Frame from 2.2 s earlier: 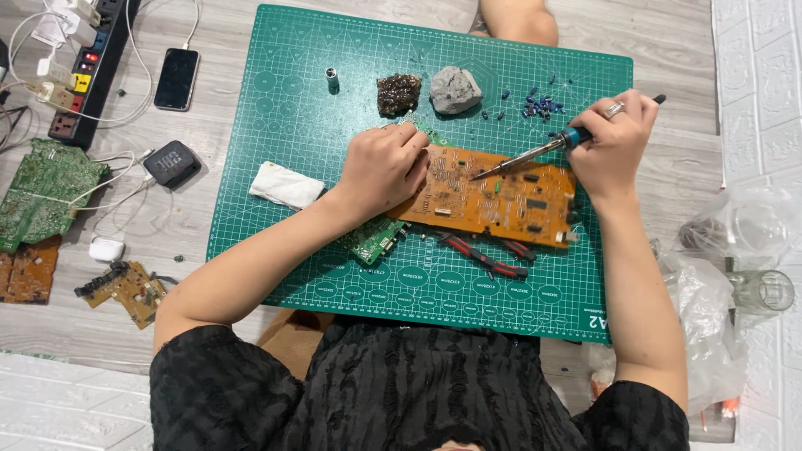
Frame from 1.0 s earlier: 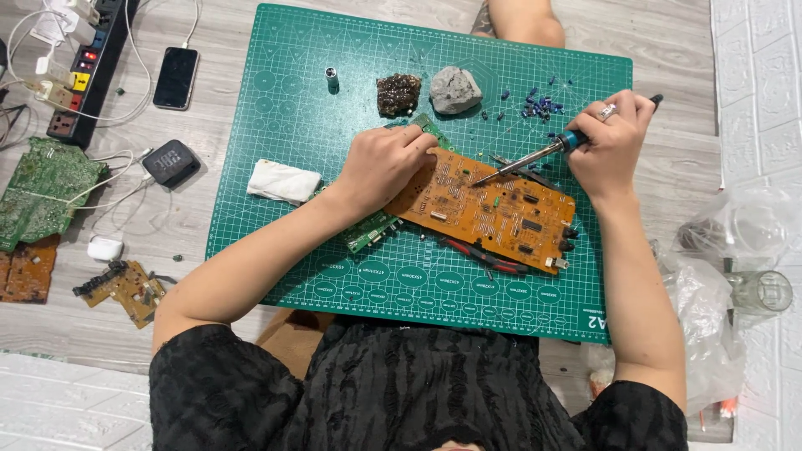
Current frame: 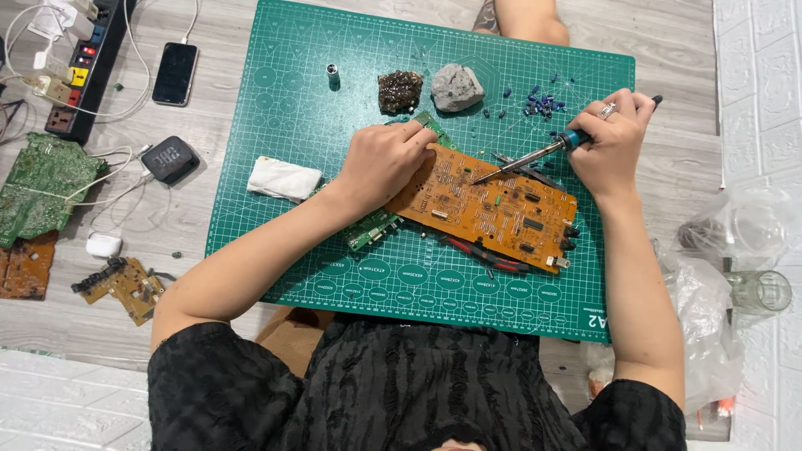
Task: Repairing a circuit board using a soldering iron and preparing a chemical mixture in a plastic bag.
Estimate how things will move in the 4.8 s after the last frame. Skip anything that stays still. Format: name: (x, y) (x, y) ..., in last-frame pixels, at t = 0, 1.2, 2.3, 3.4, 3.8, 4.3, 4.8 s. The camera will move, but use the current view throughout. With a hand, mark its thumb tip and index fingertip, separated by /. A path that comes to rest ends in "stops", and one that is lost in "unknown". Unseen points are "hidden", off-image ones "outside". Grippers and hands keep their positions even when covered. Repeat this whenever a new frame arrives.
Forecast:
soldering iron with teal handle: (569, 140) (572, 138) (564, 140) (575, 142) (541, 155) (567, 140) (558, 146)
right hand: (581, 129)/(568, 132) (596, 136)/(574, 130) (589, 138)/(565, 132) (583, 110)/(577, 124) (565, 145)/(544, 142) (586, 130)/(565, 128) (573, 139)/(558, 138)

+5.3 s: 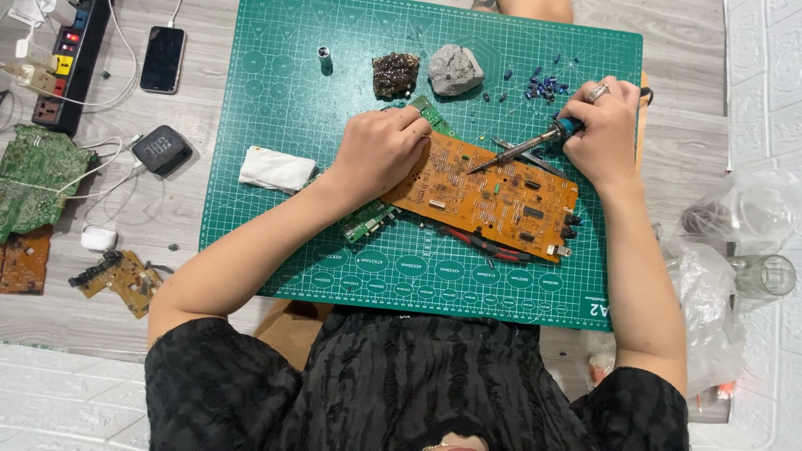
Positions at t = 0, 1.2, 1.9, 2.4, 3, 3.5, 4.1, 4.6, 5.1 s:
left hand: (425, 131)/(415, 133) (426, 133)/(414, 135) (446, 167)/(440, 160) (456, 218)/(469, 164) (456, 218)/(477, 167) (455, 218)/(473, 170) (456, 218)/(459, 172) (456, 216)/(470, 169) (453, 217)/(468, 170)

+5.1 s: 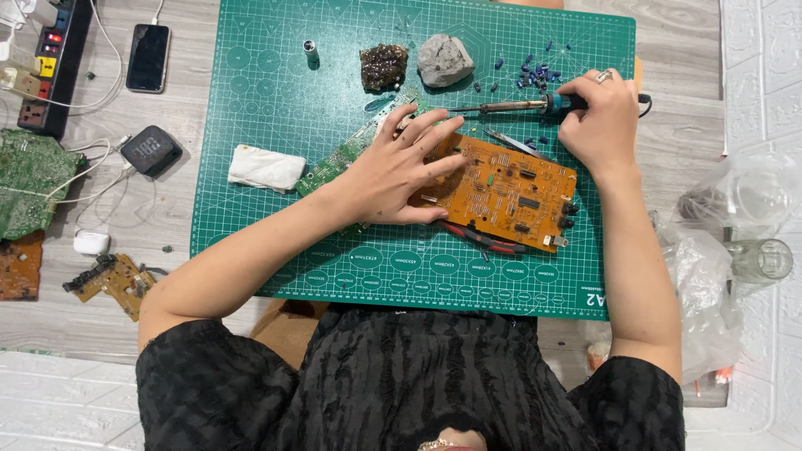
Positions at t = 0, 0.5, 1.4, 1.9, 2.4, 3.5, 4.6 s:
left hand: (446, 208)/(461, 159) (446, 212)/(477, 172) (447, 213)/(477, 177) (447, 213)/(476, 179) (450, 209)/(471, 179) (448, 211)/(478, 175) (449, 206)/(461, 176)

